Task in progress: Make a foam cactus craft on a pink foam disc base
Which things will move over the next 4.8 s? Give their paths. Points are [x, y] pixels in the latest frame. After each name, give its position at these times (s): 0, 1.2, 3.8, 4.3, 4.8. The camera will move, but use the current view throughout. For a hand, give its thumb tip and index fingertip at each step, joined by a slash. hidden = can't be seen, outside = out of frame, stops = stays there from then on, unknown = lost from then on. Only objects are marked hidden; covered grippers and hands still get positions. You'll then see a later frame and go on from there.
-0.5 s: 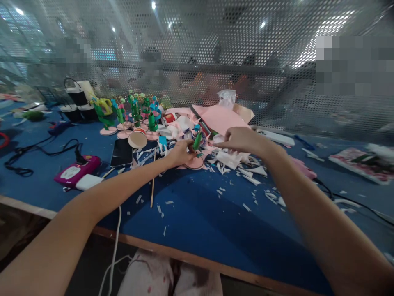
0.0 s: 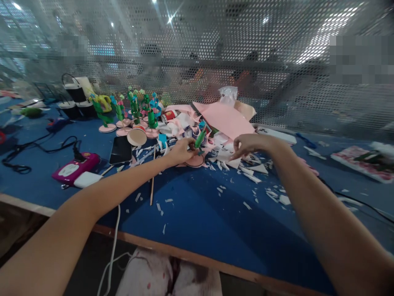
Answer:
white rectangular foam sheet: hidden hidden [168, 94] [232, 104] [246, 149]

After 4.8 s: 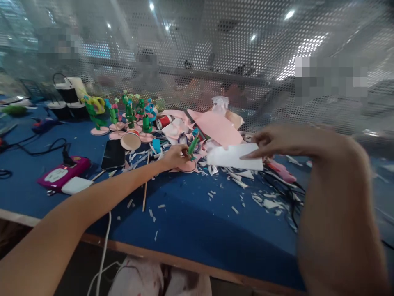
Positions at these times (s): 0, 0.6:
right hand: [242, 158]/[261, 156] [231, 159]/[257, 157]

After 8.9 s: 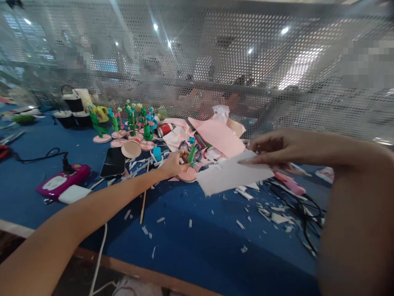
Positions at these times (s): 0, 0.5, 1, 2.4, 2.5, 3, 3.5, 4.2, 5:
white rectangular foam sheet: [234, 173] [241, 163] hidden hidden [228, 162] [221, 183] [233, 159] [236, 158] [232, 161]

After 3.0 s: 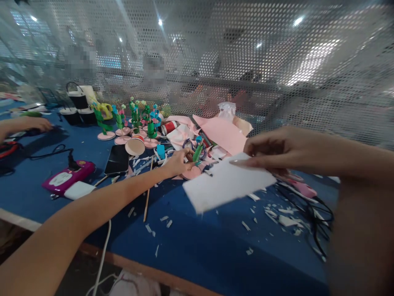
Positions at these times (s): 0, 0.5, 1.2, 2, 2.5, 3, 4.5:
white rectangular foam sheet: [228, 183] [241, 158] [243, 157] [239, 160] [244, 153] [242, 157] [233, 173]
right hand: [236, 158]/[258, 162] [240, 154]/[260, 158] [236, 150]/[257, 153] [239, 150]/[257, 152] [243, 143]/[262, 147] [246, 143]/[267, 147] [248, 155]/[260, 161]

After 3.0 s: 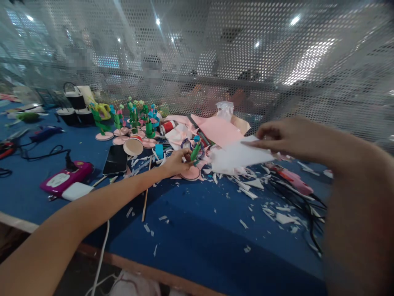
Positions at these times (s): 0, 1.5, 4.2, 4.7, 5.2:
white rectangular foam sheet: [240, 156] [231, 172] [293, 174] [276, 170] [256, 166]
right hand: [244, 142]/[264, 146] [245, 154]/[257, 159] [283, 149]/[298, 151] unknown

